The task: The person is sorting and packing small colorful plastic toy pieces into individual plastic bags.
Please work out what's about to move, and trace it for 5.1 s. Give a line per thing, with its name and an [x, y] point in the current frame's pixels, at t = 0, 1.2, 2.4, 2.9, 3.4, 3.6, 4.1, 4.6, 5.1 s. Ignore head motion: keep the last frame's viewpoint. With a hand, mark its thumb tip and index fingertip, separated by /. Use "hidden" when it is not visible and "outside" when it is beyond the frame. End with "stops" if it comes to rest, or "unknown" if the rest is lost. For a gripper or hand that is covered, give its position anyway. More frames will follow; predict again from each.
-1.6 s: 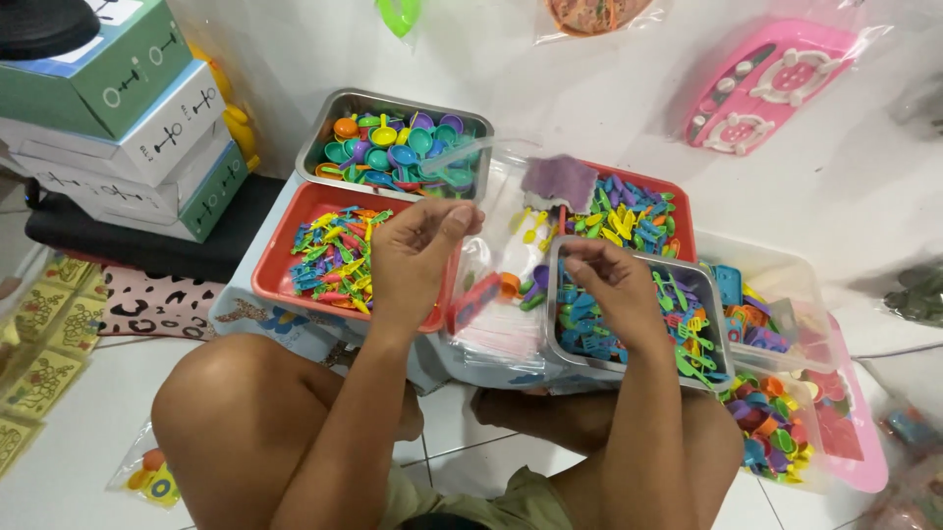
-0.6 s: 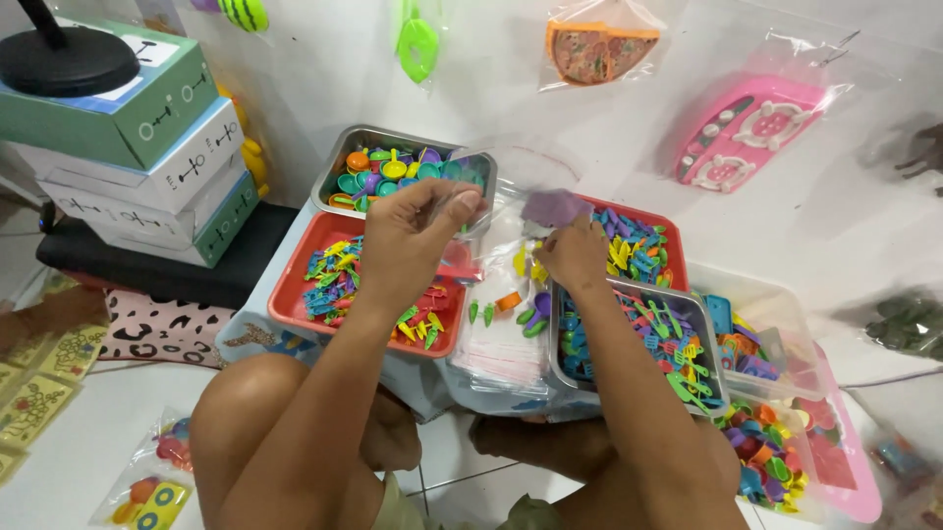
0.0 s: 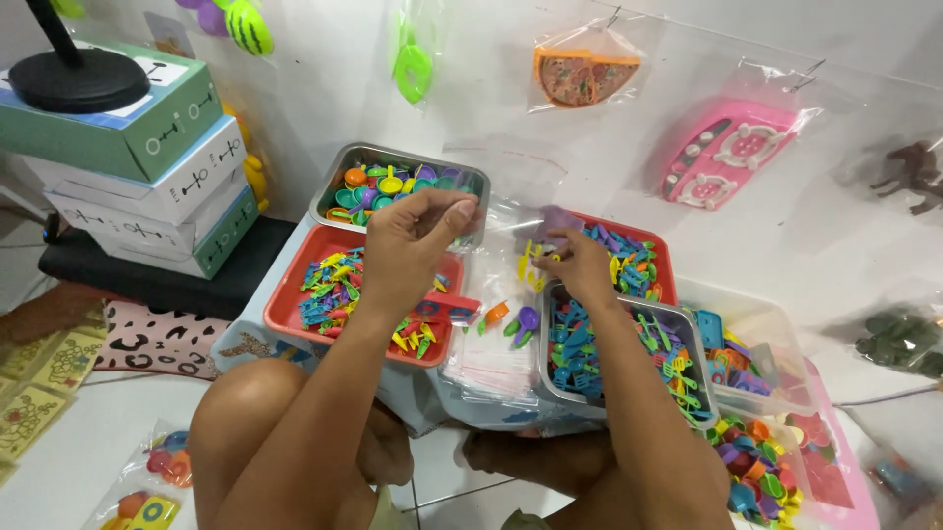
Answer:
clear plastic bag: [479, 236] [618, 320] [585, 325] [580, 299] [597, 289] [609, 289] [615, 274] [596, 259] [604, 245]
red toy stove with blue burners: [446, 309] [566, 368] [549, 363] [541, 340] [540, 346] [567, 347] [562, 348] [551, 353] [554, 349]
yellow toy utensil set: [533, 265] [720, 279] [607, 293] [586, 280] [604, 276] [615, 271] [604, 287] [574, 288] [578, 299]
left hand: [471, 208]/[476, 199] [614, 317]/[614, 301] [592, 312]/[595, 298] [584, 285]/[582, 281] [574, 338]/[579, 297] [570, 329]/[580, 318] [575, 345]/[583, 318] [565, 338]/[573, 324] [559, 342]/[566, 324]
right hand: [538, 268]/[548, 239] [741, 295]/[752, 288] [621, 310]/[622, 290] [610, 286]/[616, 260] [618, 281]/[624, 278] [631, 276]/[634, 270] [613, 278]/[618, 265] [598, 284]/[602, 254] [583, 294]/[586, 274]

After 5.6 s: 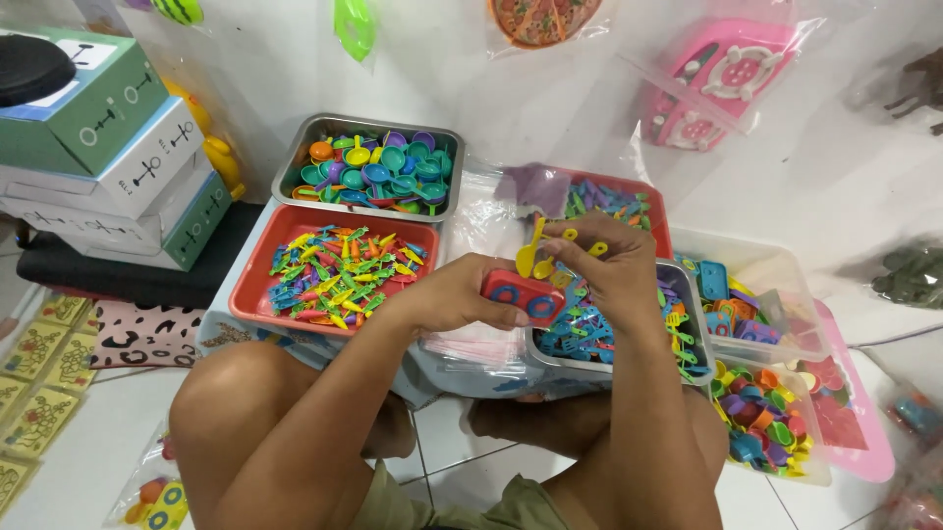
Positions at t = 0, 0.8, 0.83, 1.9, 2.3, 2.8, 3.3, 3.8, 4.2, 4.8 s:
clear plastic bag: [589, 199] [591, 196] [590, 196] [568, 236] [567, 234] [565, 229] [558, 226] stops
red toy stove with blue burners: [523, 297] [527, 291] [527, 291] [526, 284] [524, 278] stops
left hand: [523, 327]/[533, 295] [527, 312]/[529, 302] [526, 314]/[528, 303] [522, 306]/[528, 277] [521, 298]/[527, 270] [525, 295]/[529, 266] [521, 292]/[524, 264] [521, 291]/[523, 263] stops
right hand: [542, 240]/[551, 224] [545, 236]/[563, 225] [545, 238]/[563, 226] [570, 246]/[574, 230] [589, 228]/[589, 212] [591, 223]/[592, 224] [568, 241]/[575, 233] [566, 241]/[569, 241] [567, 234]/[576, 218] [549, 244]/[564, 230]

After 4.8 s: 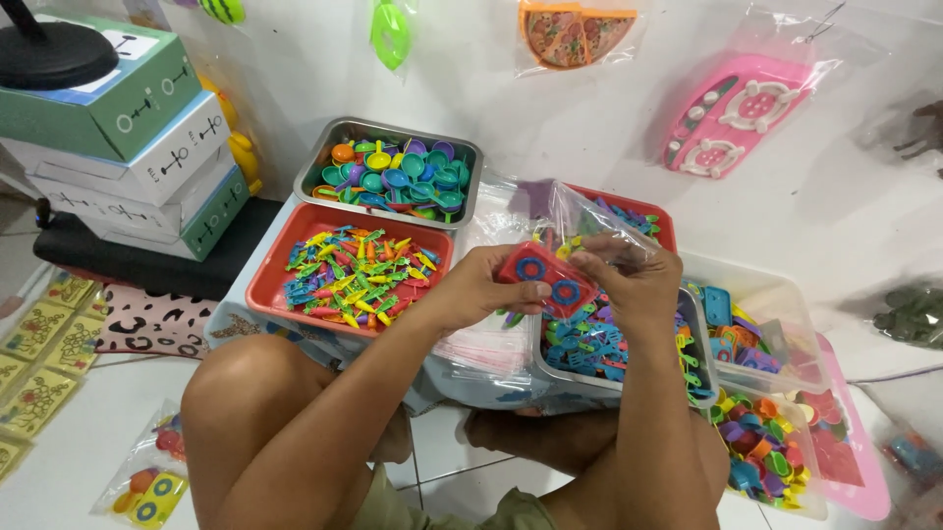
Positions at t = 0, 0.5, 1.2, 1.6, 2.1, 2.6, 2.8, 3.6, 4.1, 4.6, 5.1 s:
clear plastic bag: [581, 241] [578, 239] [531, 278] [462, 194] [401, 197] [495, 238] [515, 233] [527, 260] [533, 257] [559, 266] [548, 277]
red toy stove with blue burners: [547, 280] [541, 275] [512, 317] [466, 264] [384, 268] [468, 292] [477, 296] [507, 311] stops
orange toy pot: hidden hidden hidden [493, 290] [496, 271] [580, 221] [622, 214] [544, 225] [612, 208] [615, 226] [589, 251]
left hand: [543, 292]/[548, 268] [540, 290]/[545, 264] [526, 262]/[541, 239] [429, 157]/[459, 151] [397, 149]/[424, 140] [503, 196]/[521, 190] [519, 210]/[535, 204] [539, 234]/[543, 209] [538, 233]/[547, 218] [555, 262]/[555, 242] [563, 279]/[564, 249]
right hand: [573, 255]/[588, 243] [587, 254]/[601, 235] [556, 257]/[549, 235] [522, 279]/[515, 250] [493, 286]/[485, 265] [591, 240]/[593, 228] [620, 237]/[623, 231] [568, 245]/[581, 228] [639, 222]/[633, 218] [638, 236]/[644, 235] [611, 250]/[616, 248]

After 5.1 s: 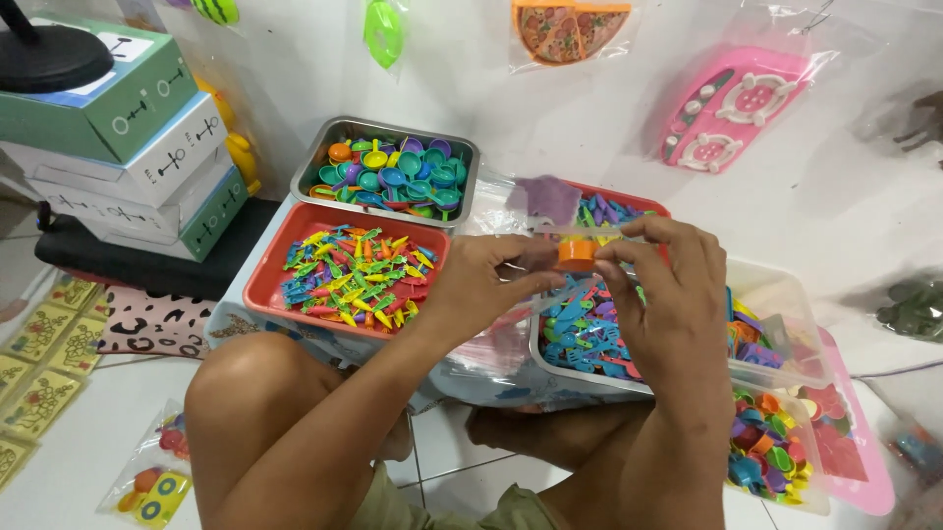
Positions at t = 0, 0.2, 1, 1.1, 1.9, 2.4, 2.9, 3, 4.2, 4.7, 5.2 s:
clear plastic bag: [538, 280] [536, 277] [511, 267] [517, 263] [564, 244] [568, 254] [581, 258] [583, 257] [435, 147] [441, 142] [472, 157]
red toy stove with blue burners: [501, 312] [500, 313] [496, 316] [505, 315] [526, 337] [528, 326] [525, 338] [533, 337] [441, 230] [444, 235] [465, 260]
yellow toy utensil set: hidden hidden hidden [507, 306] hidden hidden hidden hidden [463, 198] [467, 202] hidden
orange toy pot: [576, 253] [556, 260] [503, 250] [506, 249] [546, 229] [559, 246] [554, 279] [560, 282] [414, 189] [417, 192] [447, 217]
purple toy pan: [510, 298] [510, 298] [510, 298] [510, 298] [510, 298] [510, 298] [510, 298] [510, 298] [510, 298] [500, 280] [536, 225]
left hand: [553, 281]/[554, 251] [555, 286]/[555, 249] [529, 242]/[526, 205] [532, 243]/[527, 201] [541, 294]/[550, 266] [546, 315]/[556, 279] [543, 317]/[550, 296] [547, 328]/[557, 296] [451, 206]/[438, 184] [456, 211]/[444, 186] [478, 242]/[472, 216]
right hand: [598, 252]/[603, 250] [575, 259]/[580, 255] [550, 250]/[550, 244] [554, 246]/[555, 241] [603, 225]/[598, 206] [604, 232]/[609, 228] [589, 236]/[596, 215] [600, 225]/[606, 215] [530, 310]/[509, 271] [511, 298]/[507, 259] [553, 241]/[544, 241]

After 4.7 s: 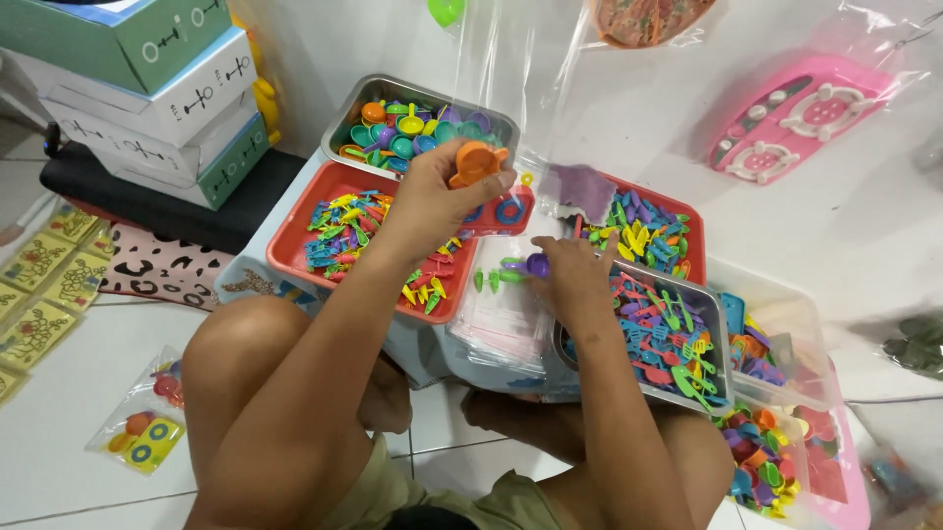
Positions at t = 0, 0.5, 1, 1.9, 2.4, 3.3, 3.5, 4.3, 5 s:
clear plastic bag: [508, 110] [537, 132] [633, 249] [651, 274] [654, 273] [592, 152] [536, 124] [565, 146] [605, 177]
red toy stove with blue burners: [495, 212] [512, 241] [555, 293] [551, 311] [550, 313] [543, 253] [505, 204] [518, 247] [550, 283]
orange toy pot: [476, 162] [501, 193] [552, 264] [552, 283] [554, 284] [529, 202] [480, 157] [511, 201] [552, 234]
purple toy pan: [536, 265] [591, 214] [841, 257] [723, 260] [621, 301] [573, 207] [527, 150] [551, 207] [588, 235]
pair of green toy vegetables: [511, 269] [511, 269] [511, 269] [511, 269] [511, 269] [511, 269] [511, 269] [600, 236] [671, 259]
left hand: [513, 188]/[501, 159] [530, 224]/[525, 195] [561, 295]/[572, 269] [560, 314]/[571, 287] [562, 318]/[571, 292] [557, 235]/[552, 198] [523, 189]/[512, 143] [537, 234]/[536, 205] [568, 252]/[567, 241]
right hand: [535, 284]/[537, 243] [595, 232]/[585, 230] [889, 269]/[923, 270] [766, 236]/[758, 233] [752, 253]/[745, 223] [624, 228]/[635, 199] [539, 272]/[535, 254] [600, 236]/[593, 227] [617, 253]/[612, 230]

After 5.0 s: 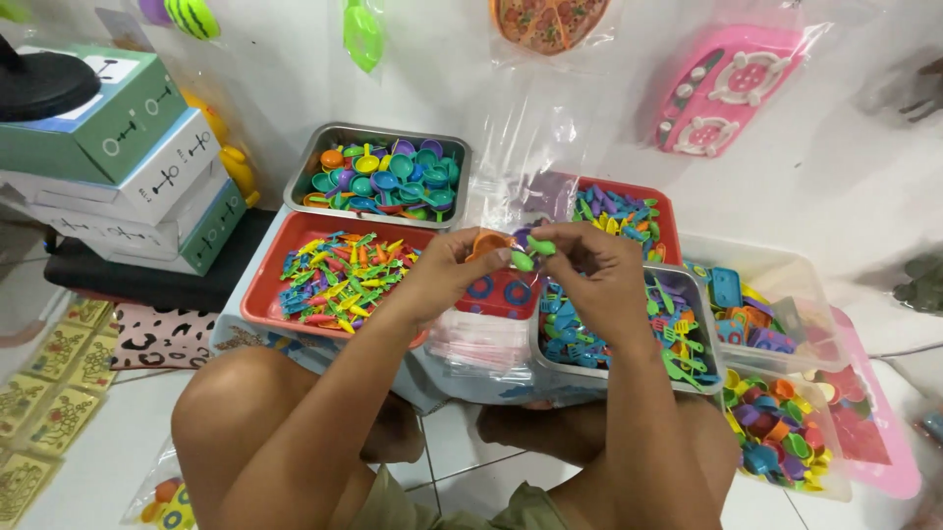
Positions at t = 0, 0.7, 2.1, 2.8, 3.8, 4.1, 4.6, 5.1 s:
clear plastic bag: [528, 184] [515, 194] [563, 204] [487, 154] [477, 153] [516, 167] [587, 245] [582, 227]
red toy stove with blue burners: [498, 291] [478, 294] [509, 304] [459, 246] [458, 254] [470, 271] [508, 314] [518, 314]
orange toy pot: [491, 246] [474, 253] [503, 264] [439, 208] [438, 216] [461, 232] [506, 286] [512, 274]
purple toy pan: [525, 240] [504, 252] [539, 273] [478, 203] [477, 211] [497, 234] [538, 301] [549, 286]
pair of green toy vegetables: [530, 253] [545, 234] [551, 244] [472, 183] [474, 193] [498, 218] [549, 285] [563, 264]
pair of green toy vegetables: [451, 299] [451, 299] [451, 299] [451, 299] [520, 251] [605, 211] [687, 204] [575, 268]
left hand: [507, 259]/[508, 249] [490, 275]/[491, 263] [518, 292]/[523, 270] [465, 229]/[462, 208] [462, 233]/[462, 215] [481, 254]/[482, 233] [512, 311]/[527, 284] [524, 298]/[531, 276]
right hand: [549, 252]/[538, 232] [563, 225]/[577, 199] [625, 229]/[613, 190] [491, 278]/[489, 259] [527, 257]/[522, 238] [618, 214]/[603, 203] [690, 224]/[693, 209] [676, 208]/[668, 171]

